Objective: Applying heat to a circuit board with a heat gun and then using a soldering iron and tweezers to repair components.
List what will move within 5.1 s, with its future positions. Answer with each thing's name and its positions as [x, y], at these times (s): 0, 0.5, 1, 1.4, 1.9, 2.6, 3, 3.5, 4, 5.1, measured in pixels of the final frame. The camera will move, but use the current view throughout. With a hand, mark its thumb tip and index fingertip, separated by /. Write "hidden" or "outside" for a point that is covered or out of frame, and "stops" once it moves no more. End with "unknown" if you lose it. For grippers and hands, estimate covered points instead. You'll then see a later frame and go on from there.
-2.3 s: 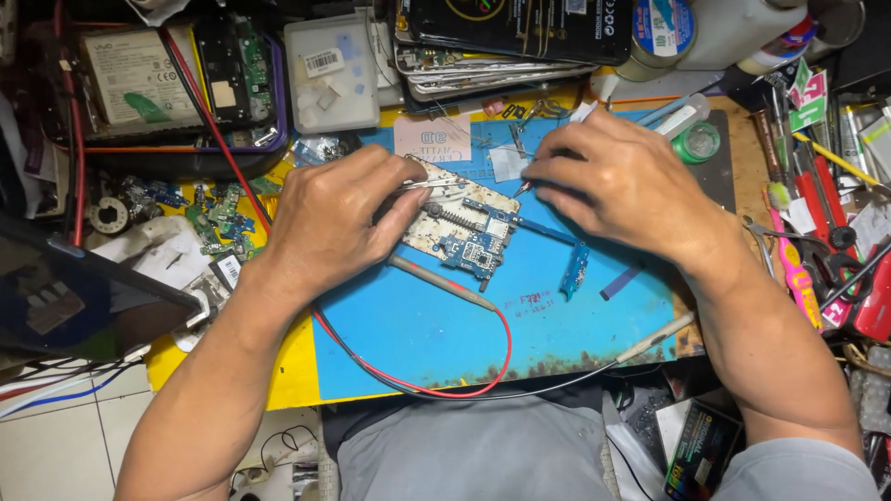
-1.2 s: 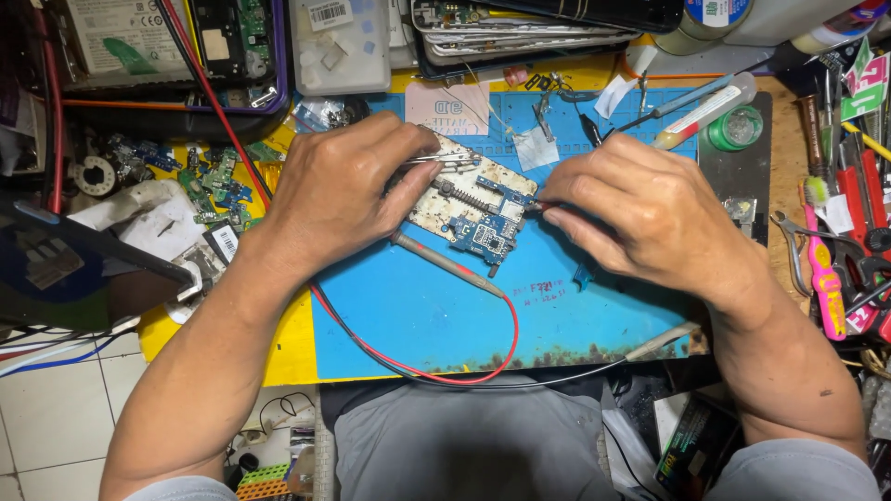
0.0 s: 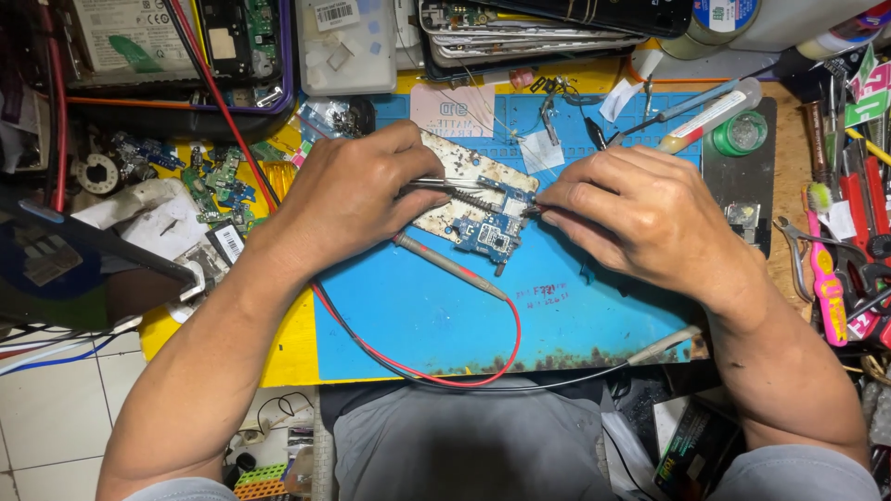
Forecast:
blue phone circuit board: [494, 228] [492, 195] stops
stained spring-loaded PCB holder: [461, 192] [442, 174] stops
metal tweezers: [437, 184] [421, 175] stops
left hand: [444, 197]/[429, 176] [429, 184]/[406, 165] [423, 185]/[405, 166] [423, 184]/[406, 167] [421, 185]/[407, 167] [420, 182]/[407, 166] [418, 181]/[408, 167] [422, 185]/[408, 166] [418, 184]/[409, 164] [406, 184]/[414, 167]
right hand: [541, 210]/[549, 198] [544, 206]/[550, 198] [545, 204]/[541, 199] [543, 206]/[542, 199] [540, 208]/[546, 202] [539, 208]/[543, 203] [536, 209]/[541, 202] [543, 203]/[554, 187] [600, 111]/[580, 83] [582, 102]/[576, 90]

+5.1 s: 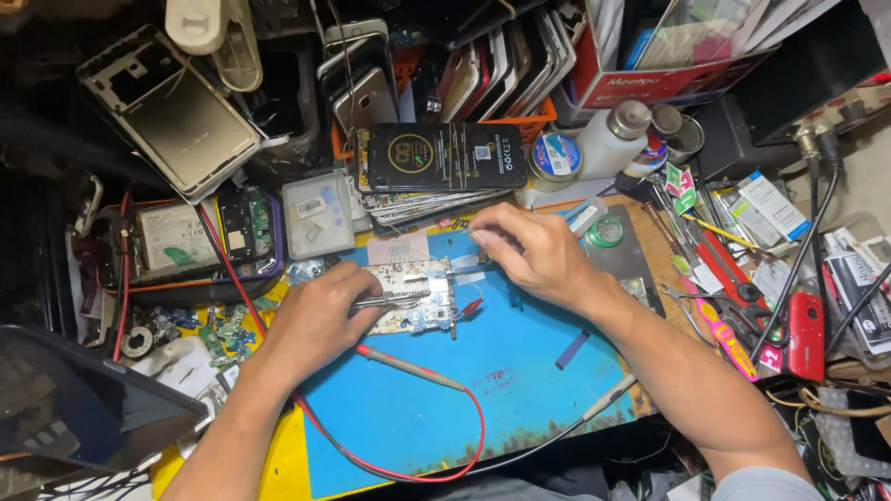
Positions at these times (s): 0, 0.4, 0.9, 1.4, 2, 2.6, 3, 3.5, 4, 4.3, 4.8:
black alligator clip: hidden hidden [487, 228] [463, 244] [477, 244] [476, 252] [459, 301] [457, 308] stops
right hand: [477, 233]/[473, 226] [493, 227]/[476, 212] [498, 225]/[492, 217] [489, 248]/[476, 248] [494, 241]/[485, 242] [483, 259]/[481, 246] [467, 304]/[468, 292] [466, 311]/[468, 301] stops

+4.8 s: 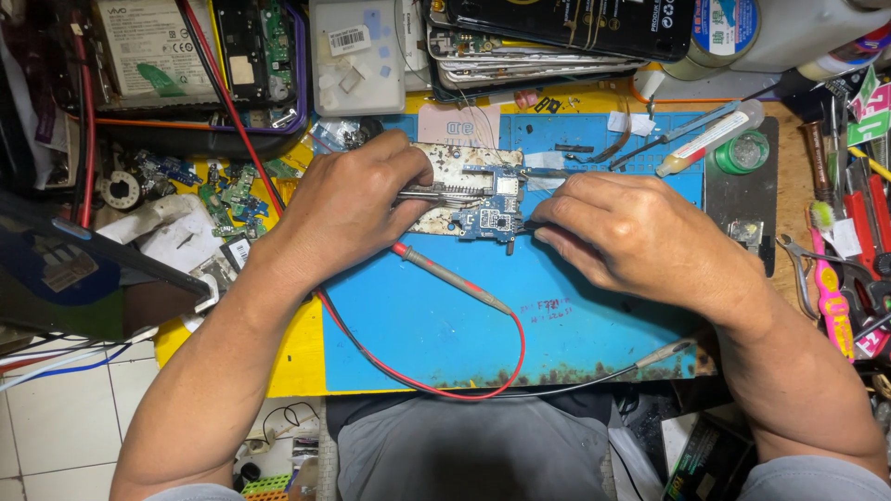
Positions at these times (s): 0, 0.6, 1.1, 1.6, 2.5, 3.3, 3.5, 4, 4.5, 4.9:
red alligator clip: [542, 224] [542, 224] [542, 224] [531, 230] hidden [577, 121] stops
black alligator clip: [530, 225] [530, 226] [562, 189] [582, 151] [581, 150] hidden hidden hidden hidden hidden
left hand: [426, 202]/[414, 184] [426, 204]/[414, 184] [427, 204]/[415, 184] [428, 201]/[415, 184] [429, 200]/[417, 178] [423, 171]/[417, 149] [445, 182]/[431, 169] [448, 197]/[432, 188] [453, 189]/[417, 186] [449, 196]/[415, 186]
right hand: [541, 232]/[545, 217] [541, 232]/[546, 218] [563, 195]/[573, 183] [547, 237]/[546, 204] [583, 150]/[596, 139] [546, 177]/[541, 164] stops

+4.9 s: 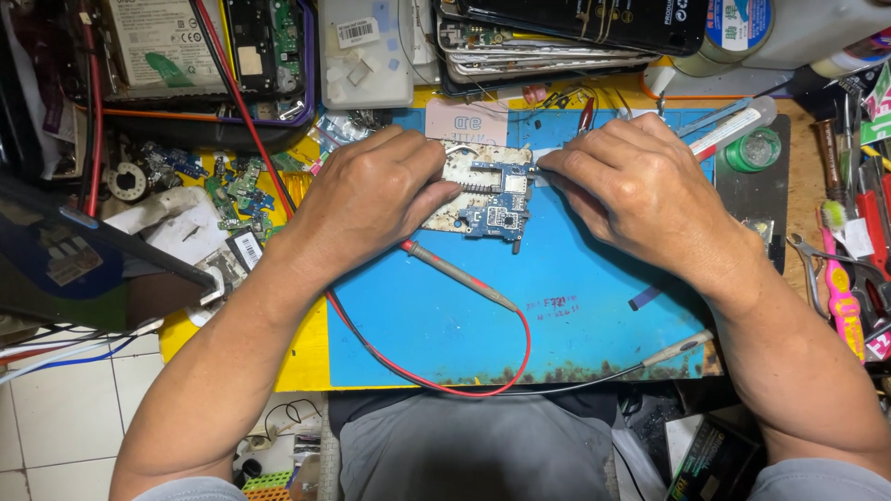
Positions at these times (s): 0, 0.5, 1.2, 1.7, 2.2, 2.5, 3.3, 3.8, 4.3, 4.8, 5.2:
left hand: [456, 190]/[422, 180] [460, 191]/[421, 180] [455, 191]/[438, 180] [464, 205]/[451, 189] [470, 194]/[453, 193] [454, 199]/[441, 191] [452, 200]/[437, 191] [457, 199]/[437, 191] [438, 174]/[457, 139] [490, 209]/[476, 195] [486, 200]/[474, 196]
right hand: [557, 173]/[551, 162] [557, 173]/[550, 162] [554, 173]/[552, 161] [554, 175]/[549, 164] [553, 175]/[547, 164] [550, 176]/[545, 166] [550, 173]/[549, 167] [550, 173]/[550, 167] [558, 166]/[559, 159] [561, 182]/[559, 167] [563, 226]/[544, 203]

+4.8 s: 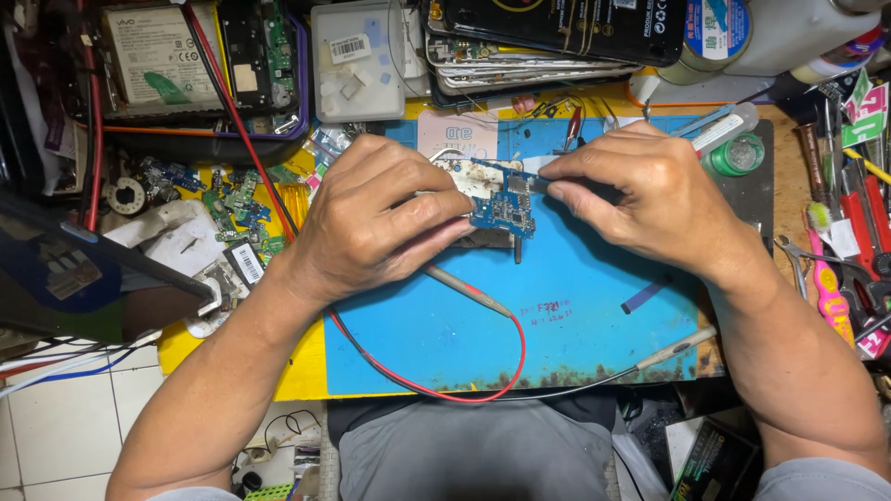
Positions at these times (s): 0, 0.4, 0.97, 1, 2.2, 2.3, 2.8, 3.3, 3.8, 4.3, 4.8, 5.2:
stained spring-loaded PCB holder: [471, 185] [471, 185] [471, 185] [471, 185] [471, 185] [471, 185] [471, 185] [459, 205] [451, 203] stops
left hand: [478, 216]/[465, 203] [475, 208]/[463, 204] [457, 181]/[449, 180] [457, 180]/[449, 180] [468, 217]/[457, 196] [461, 216]/[445, 192] [459, 215]/[440, 194] [464, 214]/[449, 197] [458, 209]/[463, 163] [459, 213]/[457, 174] [421, 217]/[402, 188] [404, 211]/[391, 200]
right hand: [550, 189]/[547, 174] [553, 232]/[534, 210] [532, 246]/[550, 229] [533, 244]/[548, 231] [552, 235]/[567, 226] [548, 235]/[566, 228] [541, 241]/[555, 233] [547, 238]/[564, 231] stops

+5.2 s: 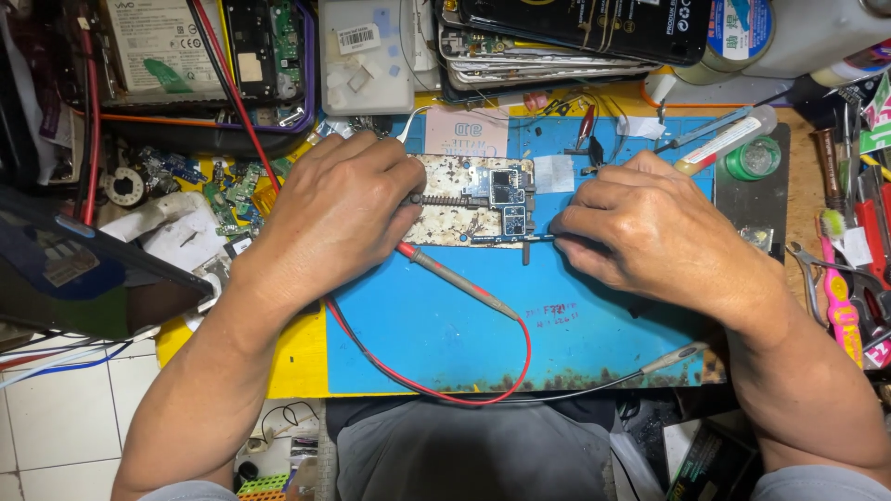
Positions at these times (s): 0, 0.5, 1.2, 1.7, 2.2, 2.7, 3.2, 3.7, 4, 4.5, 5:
left hand: [411, 207]/[398, 196] [419, 209]/[405, 197] [432, 208]/[418, 197] [433, 211]/[416, 194] [438, 211]/[420, 194] [440, 212]/[422, 194] [446, 209]/[422, 195] [448, 208]/[419, 207] [456, 203]/[422, 211] [443, 206]/[459, 194] [460, 203]/[446, 209]
right hand: [559, 240]/[568, 232] [560, 240]/[568, 230] [564, 234]/[575, 228] [563, 237]/[574, 226] [569, 238]/[580, 229] [570, 240]/[581, 229] [567, 240]/[577, 225] [558, 243]/[572, 218] [557, 240]/[575, 217] [553, 237]/[576, 212] [553, 236]/[570, 210]

